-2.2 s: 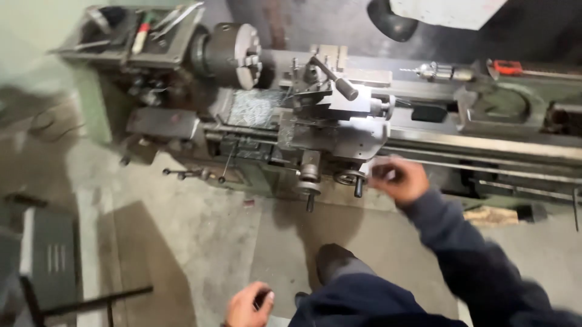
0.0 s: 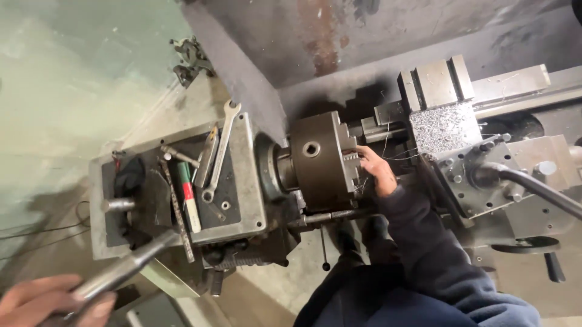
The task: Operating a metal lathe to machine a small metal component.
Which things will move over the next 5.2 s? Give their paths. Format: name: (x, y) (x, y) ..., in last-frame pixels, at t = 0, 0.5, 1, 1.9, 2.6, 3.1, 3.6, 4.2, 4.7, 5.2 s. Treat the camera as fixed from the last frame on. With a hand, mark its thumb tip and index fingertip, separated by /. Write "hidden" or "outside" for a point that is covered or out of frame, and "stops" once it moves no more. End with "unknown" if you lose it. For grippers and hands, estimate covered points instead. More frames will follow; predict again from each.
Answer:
T-handle chuck key: (105, 282) (297, 185) (328, 148) outside outside outside (383, 112) (460, 62) (492, 38) (385, 100)
small metal workpiece: hidden hidden hidden hidden (545, 203) (353, 184) (349, 173) stops
left hand: (50, 305)/(34, 298) (213, 240)/(202, 224) (253, 209)/(242, 188) (309, 141)/(305, 118) (296, 149)/(254, 118) (272, 180)/(253, 145) (293, 197)/(269, 182) (295, 167)/(274, 131) (295, 147)/(266, 92) (333, 180)/(302, 140)
right hand: (367, 164)/(349, 152) (354, 186)/(347, 175) (337, 176)/(342, 131) (416, 288)/(410, 279) (529, 207)/(531, 188) (351, 192)/(349, 179) (349, 177)/(350, 167) (355, 180)/(351, 160) stops

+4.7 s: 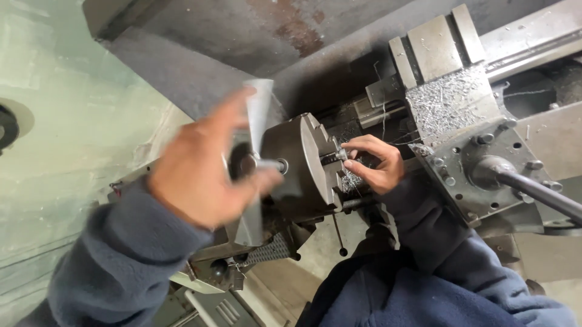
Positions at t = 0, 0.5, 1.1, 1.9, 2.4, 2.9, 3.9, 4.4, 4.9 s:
T-handle chuck key: (255, 163) (283, 142) (253, 169) (277, 138) (256, 148) (264, 131) (256, 142) (250, 145) (278, 267)
small metal workpiece: (345, 154) (345, 157) (348, 156) (367, 145) (370, 143) (367, 144) hidden hidden (349, 136)
round lathe chuck: (300, 167) (300, 167) (300, 167) (300, 167) (300, 167) (300, 167) (300, 167) (301, 151) (295, 162)
left hand: (259, 158)/(225, 97) (296, 194)/(265, 149) (282, 195)/(297, 188) (271, 154)/(259, 143) (248, 163)/(242, 124) (262, 145)/(258, 125) (252, 150)/(257, 115) (274, 152)/(266, 131) (295, 294)/(300, 281)
right hand: (346, 165)/(344, 146) (348, 168)/(345, 149) (352, 164)/(347, 148) (361, 146)/(354, 141) (359, 150)/(356, 142) (353, 152)/(352, 143) (354, 147)/(353, 137) (360, 175)/(359, 171) (406, 253)/(403, 236)

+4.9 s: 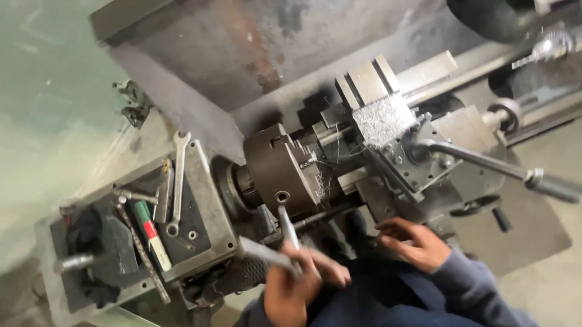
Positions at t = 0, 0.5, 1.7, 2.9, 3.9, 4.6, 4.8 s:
T-handle chuck key: (289, 245) (373, 156) (372, 142) (311, 231) (280, 136) (288, 154) (282, 138)
round lathe chuck: (282, 168) (318, 180) (341, 196) (295, 172) (308, 174) (323, 183) (323, 183)
left hand: (310, 265)/(312, 256) (383, 167)/(373, 162) (383, 160)/(375, 155) (321, 246)/(316, 236) (296, 146)/(274, 146) (302, 177)/(272, 150) (301, 153)/(268, 148)
right hand: (386, 240)/(379, 228) (410, 264)/(402, 250) (444, 272)/(436, 258) (567, 226)/(581, 197) (466, 205)/(472, 161) (311, 181)/(292, 141) (309, 167)/(296, 125)

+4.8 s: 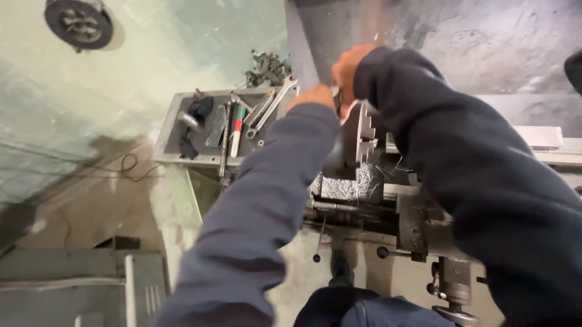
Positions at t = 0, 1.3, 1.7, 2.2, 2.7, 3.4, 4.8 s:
T-handle chuck key: (336, 94) (359, 103) (149, 137) (183, 149) (187, 135) stops
round lathe chuck: (350, 145) (350, 145) (350, 145) (339, 147) (341, 141) (369, 133) (369, 133)
thin spindle lever with ball knob: (319, 246) (319, 246) (319, 246) (319, 246) (319, 246) (319, 246) (322, 230)
left hand: (344, 112)/(323, 98) (353, 123)/(356, 92) (158, 146)/(160, 125) (184, 159)/(184, 146) (276, 244)/(277, 240) (373, 187)/(367, 180) (336, 244)/(329, 245)
right hand: (344, 119)/(351, 88) (344, 129)/(369, 94) (342, 129)/(369, 96) (312, 144)/(320, 114) (342, 75)/(348, 70) outside (546, 283)/(503, 292)

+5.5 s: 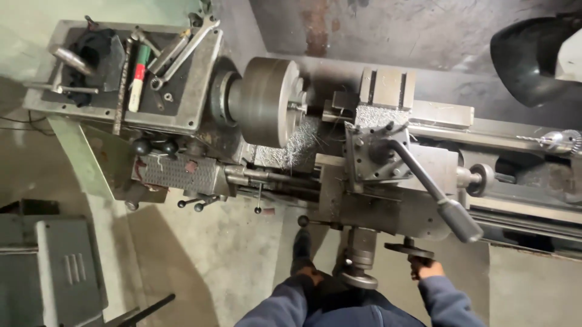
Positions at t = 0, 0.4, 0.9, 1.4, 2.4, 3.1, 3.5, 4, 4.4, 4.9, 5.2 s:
long tool post clamp handle: (435, 191) (435, 191) (435, 191) (435, 191) (435, 191) (435, 191) (435, 191) (400, 119) (401, 176) (418, 140) (421, 127)
square tool post with bolts: (377, 154) (377, 154) (377, 154) (377, 154) (377, 154) (377, 154) (349, 147) (347, 147) (355, 146) (352, 143) (350, 145)
large carriage handwheel: (409, 251) (402, 250) (397, 245) (395, 242) (391, 247) (379, 231) stops
small cross-slide handwheel: (358, 279) (354, 280) (347, 272) (343, 266) (336, 272) (338, 267) hidden hidden hidden hidden hidden
lathe carriage with slides: (382, 198) (372, 197) (369, 194) (379, 194) (371, 200) (340, 189) stops
left hand: (327, 269)/(321, 264) (332, 255)/(365, 271) (328, 249)/(360, 266) (321, 257)/(353, 272) (342, 285)/(344, 273) (346, 307)/(352, 301) (336, 271)/(331, 240) (467, 107)/(456, 92) (454, 220)/(436, 211) (481, 159)/(472, 154) (488, 135)/(478, 112)
right hand: (409, 257)/(407, 260) (394, 247)/(391, 256) (402, 254)/(401, 261) (398, 253)/(396, 258) (380, 262)/(391, 247) (387, 205)/(398, 169) (353, 174)/(362, 112) (357, 177)/(364, 124) (349, 175)/(368, 116) (350, 171)/(358, 128) (347, 175)/(361, 124)

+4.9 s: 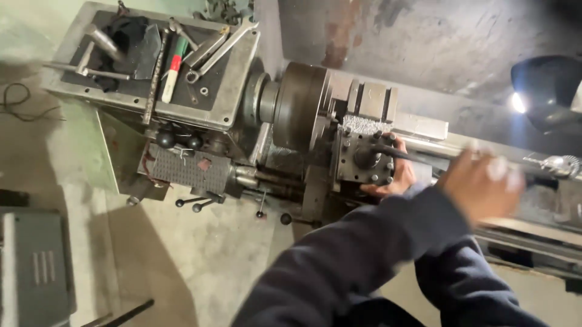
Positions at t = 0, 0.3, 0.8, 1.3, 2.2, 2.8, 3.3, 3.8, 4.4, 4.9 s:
long tool post clamp handle: (436, 162) (439, 150) (417, 191) (436, 159) (391, 209) (411, 197) stops
square tool post with bolts: (364, 159) (364, 160) (368, 162) (368, 158) (353, 177) (367, 161) stops
left hand: (509, 186)/(501, 181) (516, 164)/(508, 141) (484, 242)/(474, 229) (497, 182)/(489, 177) (437, 276)/(430, 264) (289, 247)/(294, 247) (338, 277)/(342, 278) (332, 271)/(337, 293) (365, 290)/(351, 308) (364, 289)/(355, 307)
right hand: (364, 187)/(378, 144) (363, 191)/(384, 141) (366, 192)/(391, 139) (364, 191)/(393, 139) (367, 189)/(406, 120) (431, 246)/(432, 247) (386, 263)/(381, 265) (369, 259)/(366, 250) (409, 257)/(378, 250) (406, 256)/(380, 250)

